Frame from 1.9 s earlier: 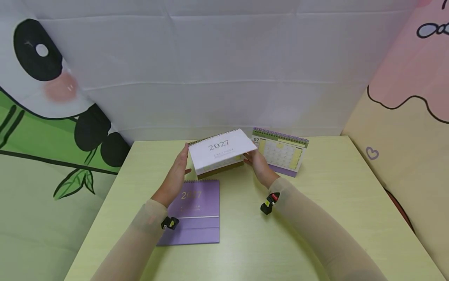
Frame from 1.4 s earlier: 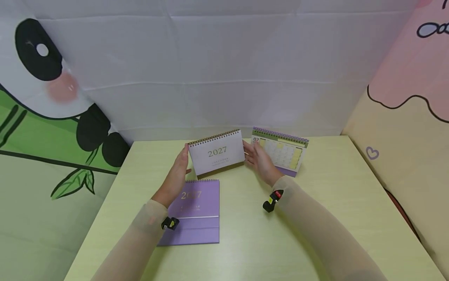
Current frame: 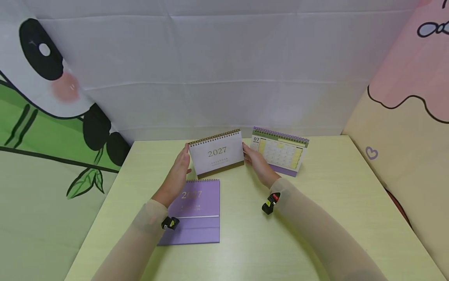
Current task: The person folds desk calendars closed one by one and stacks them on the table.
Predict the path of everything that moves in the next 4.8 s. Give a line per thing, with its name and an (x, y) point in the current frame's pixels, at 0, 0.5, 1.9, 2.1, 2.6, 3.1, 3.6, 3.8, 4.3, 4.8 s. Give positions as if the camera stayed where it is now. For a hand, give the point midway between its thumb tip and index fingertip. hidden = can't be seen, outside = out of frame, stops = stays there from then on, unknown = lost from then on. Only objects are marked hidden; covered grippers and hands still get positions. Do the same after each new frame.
left hand: (182, 147) (183, 146) (190, 152) (189, 152) (187, 149) (186, 149) (185, 150) (184, 150) (184, 149) (187, 147)

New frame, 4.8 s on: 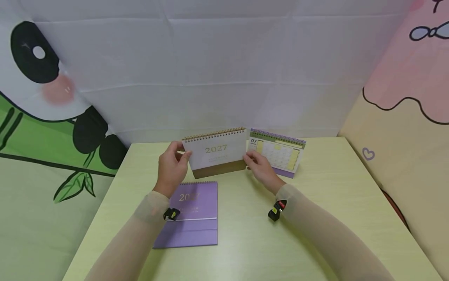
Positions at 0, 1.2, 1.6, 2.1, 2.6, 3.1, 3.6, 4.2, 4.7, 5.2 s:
white 2027 desk calendar with brown base: (216, 154) (233, 165) (239, 172) (243, 181) (248, 188) (251, 193) (253, 198) (255, 201) stops
left hand: (184, 149) (199, 150) (203, 156) (209, 165) (215, 171) (218, 176) (220, 181) (223, 186) (221, 190) (224, 191)
right hand: (236, 156) (254, 169) (259, 175) (264, 183) (268, 190) (271, 197) (273, 202) stops

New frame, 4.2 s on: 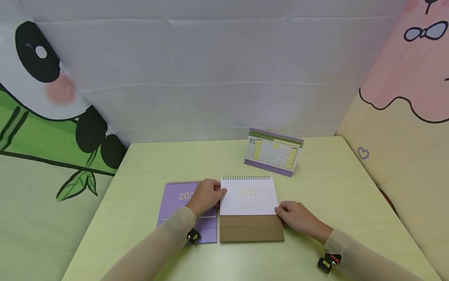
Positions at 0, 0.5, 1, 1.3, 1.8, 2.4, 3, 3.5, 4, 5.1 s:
left hand: (219, 191) (217, 195) (220, 196) (220, 197) (222, 184) (241, 208) (244, 212) stops

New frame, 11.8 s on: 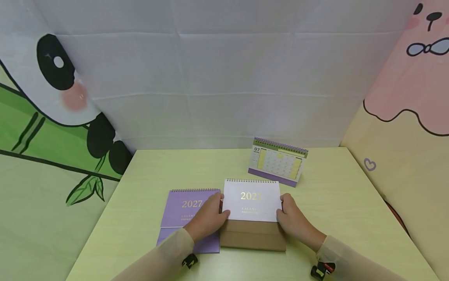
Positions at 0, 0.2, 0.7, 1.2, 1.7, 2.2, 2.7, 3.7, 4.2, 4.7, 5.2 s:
white 2027 desk calendar with brown base: (253, 215) (251, 215) (247, 215) (241, 214) (235, 214) (228, 213) (216, 215) (198, 220) (191, 221) stops
left hand: (221, 203) (220, 204) (216, 205) (211, 205) (205, 204) (197, 200) (187, 201) (168, 207) (162, 209) stops
right hand: (271, 204) (270, 204) (266, 204) (259, 204) (254, 204) (248, 205) (236, 207) (219, 211) (212, 214) (210, 214) (211, 218)

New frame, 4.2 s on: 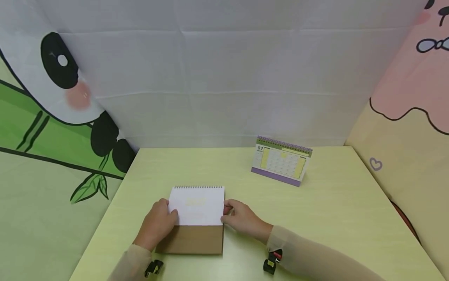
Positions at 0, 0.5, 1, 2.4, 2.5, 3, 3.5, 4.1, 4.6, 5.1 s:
left hand: (165, 208) (161, 207) (164, 208) (166, 212) (166, 212) (166, 212) (166, 213) (170, 200) (191, 185) (206, 173)
right hand: (215, 213) (212, 213) (213, 217) (214, 211) (214, 211) (214, 211) (214, 210) (216, 209) (230, 204) (245, 195)

